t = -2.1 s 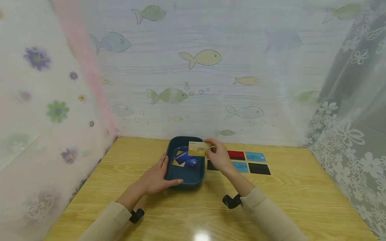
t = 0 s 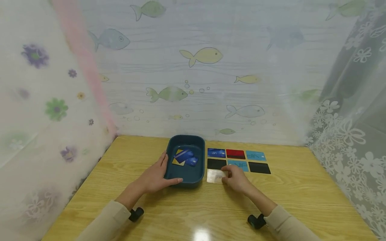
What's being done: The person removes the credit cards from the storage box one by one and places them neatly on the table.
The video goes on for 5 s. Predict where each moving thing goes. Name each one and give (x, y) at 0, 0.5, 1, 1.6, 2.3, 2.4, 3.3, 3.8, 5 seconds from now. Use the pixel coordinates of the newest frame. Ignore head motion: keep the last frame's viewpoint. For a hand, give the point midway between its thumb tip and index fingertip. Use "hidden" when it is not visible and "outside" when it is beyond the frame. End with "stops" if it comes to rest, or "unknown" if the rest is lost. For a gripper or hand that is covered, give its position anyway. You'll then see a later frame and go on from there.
right hand: (220, 174) (219, 174) (219, 175) (213, 157) (187, 151) (185, 150) (182, 156) (184, 153) (185, 142)

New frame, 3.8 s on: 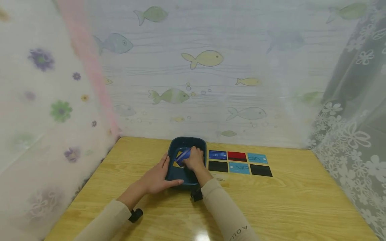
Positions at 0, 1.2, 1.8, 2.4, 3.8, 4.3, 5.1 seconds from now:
blue card with pale stripe: (184, 156) (184, 150) (202, 151) (209, 154) (240, 173) (241, 180) (241, 181)
right hand: (185, 155) (187, 144) (205, 147) (212, 149) (243, 171) (244, 177) (241, 179)

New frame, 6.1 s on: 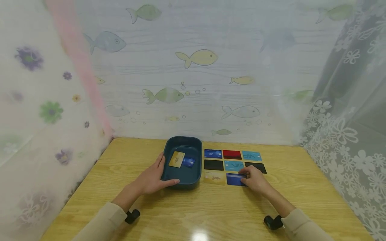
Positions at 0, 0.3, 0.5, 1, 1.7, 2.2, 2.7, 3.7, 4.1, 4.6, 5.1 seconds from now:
right hand: (238, 177) (238, 177) (238, 177) (228, 162) (197, 154) (180, 156) (175, 156) (177, 156) (178, 157) (178, 156) (180, 154)

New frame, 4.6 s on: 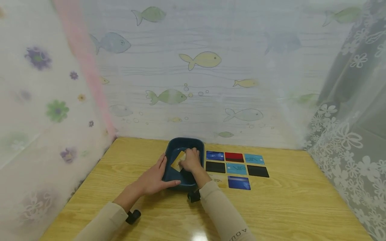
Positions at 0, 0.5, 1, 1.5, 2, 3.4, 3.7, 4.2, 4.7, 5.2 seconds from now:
gold credit card: (179, 161) (179, 161) (179, 156) (185, 155) (193, 156) (203, 156) (206, 157) (216, 158) (232, 164) (247, 169)
right hand: (180, 157) (182, 155) (182, 150) (188, 149) (197, 150) (208, 152) (210, 154) (220, 154) (237, 160) (251, 167)

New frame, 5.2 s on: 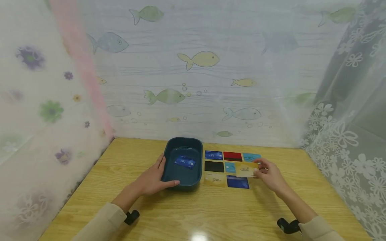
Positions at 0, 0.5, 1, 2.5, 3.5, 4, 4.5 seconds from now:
gold credit card: (247, 169) (258, 178) (261, 181) (259, 183) (260, 184) (269, 190) (269, 190)
right hand: (250, 167) (262, 173) (265, 176) (262, 181) (261, 176) (243, 162) (225, 167)

